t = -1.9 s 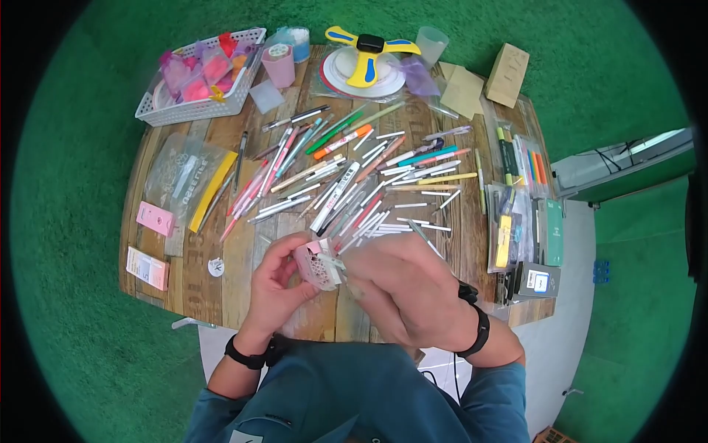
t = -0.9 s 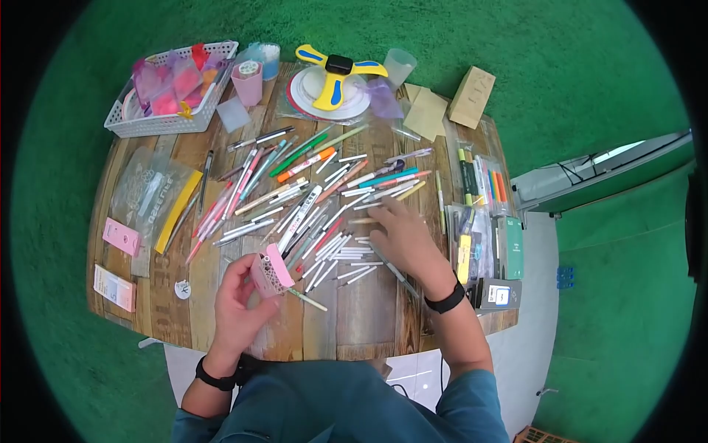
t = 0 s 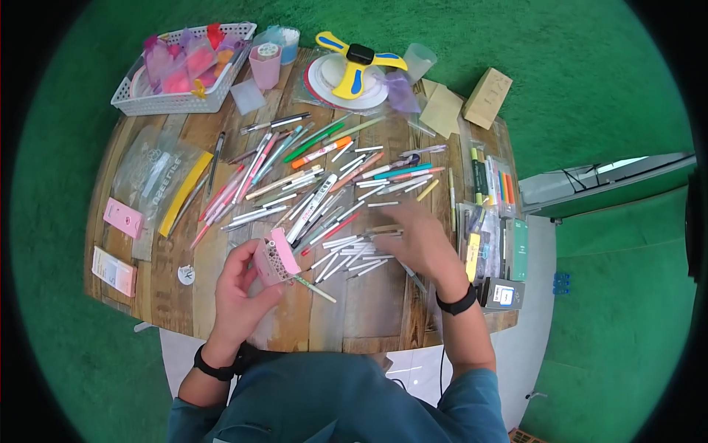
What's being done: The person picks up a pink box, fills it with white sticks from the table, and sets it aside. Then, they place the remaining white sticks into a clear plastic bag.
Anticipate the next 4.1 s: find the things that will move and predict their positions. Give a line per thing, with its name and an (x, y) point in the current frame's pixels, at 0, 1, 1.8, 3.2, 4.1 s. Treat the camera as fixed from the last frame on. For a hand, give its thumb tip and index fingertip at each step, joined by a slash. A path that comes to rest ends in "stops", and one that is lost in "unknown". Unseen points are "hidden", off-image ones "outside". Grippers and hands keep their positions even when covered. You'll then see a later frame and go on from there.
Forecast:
pink box with barcode: (275, 258) (285, 263) (299, 278) (343, 324) (338, 333)
left hand: (280, 288)/(262, 242) (287, 293)/(271, 246) (287, 295)/(279, 254) (319, 329)/(330, 296) (311, 340)/(324, 305)
right hand: (383, 236)/(387, 210) (402, 209)/(403, 186) (377, 283)/(370, 259) (358, 345)/(358, 313) (350, 372)/(360, 324)

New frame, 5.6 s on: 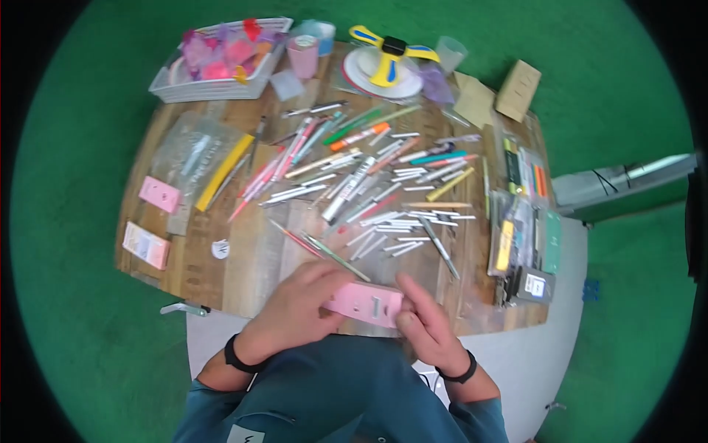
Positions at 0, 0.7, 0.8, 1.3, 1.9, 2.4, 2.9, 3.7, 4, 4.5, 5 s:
pink box with barcode: (363, 302) (408, 299) (425, 304) (494, 336) (563, 305) (544, 286) (547, 288) (496, 262) (486, 247) (482, 258) (482, 258)
left hand: (339, 313)/(352, 276) (369, 312)/(376, 273) (379, 316)/(393, 275) (401, 349)/(429, 318) (401, 346)/(421, 320) (388, 334)/(403, 310) (377, 335)/(390, 309) (427, 285)/(450, 268) (430, 258)/(442, 252) (415, 237)/(430, 230) (399, 285)/(414, 271)
right hand: (399, 319)/(397, 278) (416, 303)/(422, 278) (426, 303)/(431, 279) (509, 335)/(510, 328) (575, 311)/(573, 303) (549, 299)/(552, 294) (546, 310)/(560, 278) (478, 287)/(495, 280) (470, 274)/(485, 274) (483, 180)/(488, 174) (480, 160)/(490, 157)

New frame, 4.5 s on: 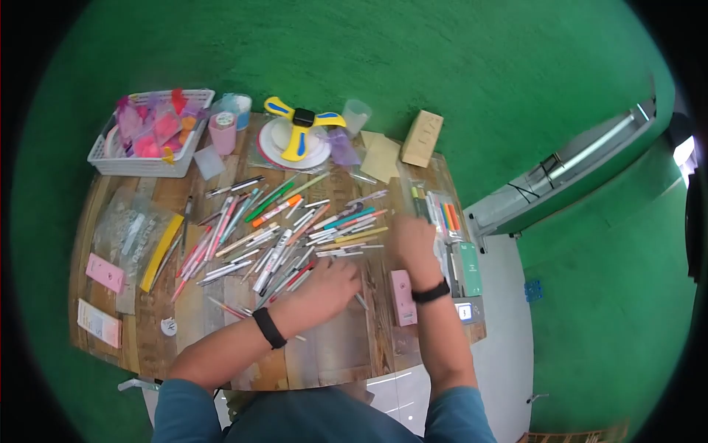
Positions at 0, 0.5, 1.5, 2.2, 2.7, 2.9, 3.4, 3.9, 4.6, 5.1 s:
pink box with round logo: (105, 272) (105, 272) (113, 275) (233, 311) (302, 344) (298, 345) (296, 341) (279, 353) (258, 336) (261, 333)
long pale yellow-green pen: (397, 240) (396, 244) (361, 226) stops
left hand: (338, 295)/(350, 287) (332, 339)/(342, 325) (102, 283)/(105, 264) (229, 335)/(223, 292) (295, 359)/(293, 322) (292, 362)/(291, 327) (288, 362)/(282, 321) (270, 369)/(265, 334) (248, 354)/(243, 314) (253, 352)/(246, 310)
right hand: (393, 232)/(397, 225) (388, 214)/(398, 209) (338, 296)/(334, 280) (314, 328)/(305, 295) (320, 343)/(306, 320) (323, 346)/(308, 328) (319, 338)/(305, 320) (289, 287)/(286, 279) (240, 245)/(232, 235) (254, 199)/(254, 199)

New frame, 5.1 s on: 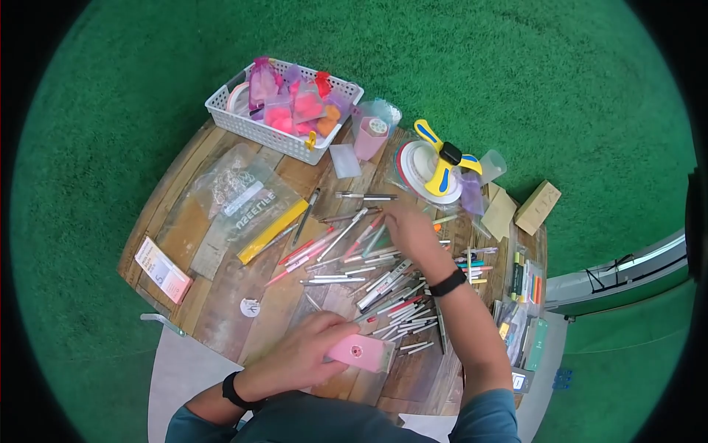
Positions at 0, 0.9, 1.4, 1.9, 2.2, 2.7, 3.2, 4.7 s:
pink box with round logo: (360, 352) (337, 325) (356, 332) (334, 313) (282, 281) (288, 289) (301, 291) (362, 336)
short white stick: hidden (405, 208) (410, 337) hidden hidden hidden hidden hidden
short white stick: hidden hidden hidden hidden hidden hidden (343, 265) (416, 344)
left hand: (344, 367)/(357, 328) (328, 341)/(328, 305) (345, 348)/(346, 315) (331, 338)/(323, 298) (297, 313)/(275, 265) (299, 317)/(278, 270) (315, 318)/(294, 271) (349, 349)/(353, 318)
right hand: (387, 218)/(387, 217) (396, 225)/(394, 186) (403, 343)/(410, 319) (398, 342)/(399, 320) (362, 298)/(357, 290) (338, 276)/(337, 270) (354, 273)/(358, 265) (411, 345)/(428, 339)

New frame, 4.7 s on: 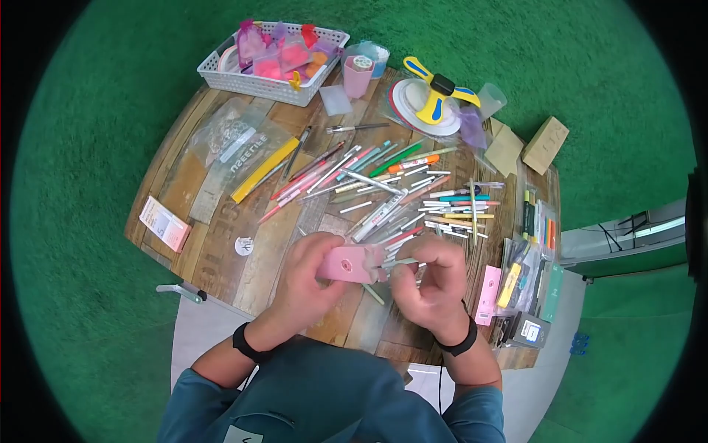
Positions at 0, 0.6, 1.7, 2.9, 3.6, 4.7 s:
pink box with round logo: (351, 264) (300, 227) (328, 243) (338, 255) (345, 265) (337, 251)
short white stick: hidden hidden (405, 198) (362, 265) hidden hidden
left hand: (339, 280)/(339, 242) (310, 250)/(283, 207) (322, 270)/(316, 222) (329, 276)/(330, 230) (331, 286)/(344, 243) (332, 277)/(333, 228)
right hand: (397, 265)/(412, 254) (387, 217)/(386, 211) (401, 204)/(404, 186) (367, 273)/(364, 260) (377, 294)/(370, 271) (384, 237)/(385, 224)

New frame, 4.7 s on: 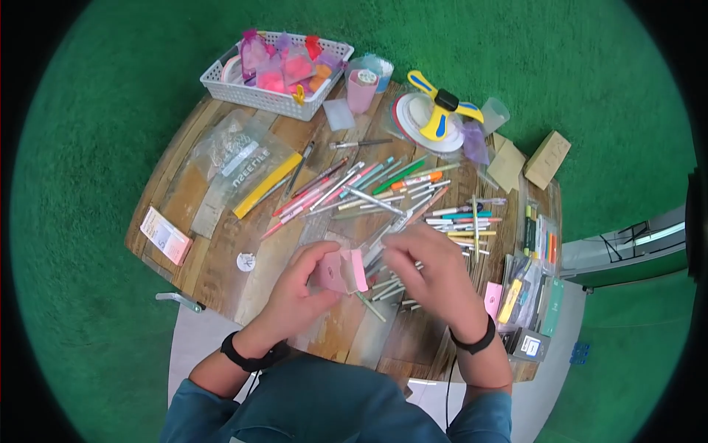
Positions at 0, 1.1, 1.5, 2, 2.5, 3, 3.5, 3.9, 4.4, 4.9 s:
pink box with round logo: (341, 271) (350, 297) (363, 302) (352, 303) (339, 273) (352, 287) (339, 290) (325, 275) (347, 285) (342, 279)
short white stick: hidden hidden hidden (368, 224) (385, 273) (368, 282) hidden hidden hidden hidden
silver-white pen: (375, 200) (366, 200) (368, 205) (361, 211) stops
left hand: (335, 296)/(336, 248) (341, 317)/(349, 274) (350, 318)/(362, 274) (340, 319)/(348, 276) (326, 292)/(328, 247) (342, 303)/(345, 258) (342, 308)/(348, 262) (317, 293)/(313, 245) (331, 296)/(341, 255) (330, 294)/(336, 251)
right hand: (388, 259)/(389, 247) (393, 215)/(394, 207) (399, 215)/(400, 210) (384, 220)/(388, 218) (373, 293)/(381, 242) (379, 292)/(376, 274) (353, 308)/(354, 275) (402, 212)/(401, 204) (392, 199)/(397, 200) (388, 203)/(393, 198)

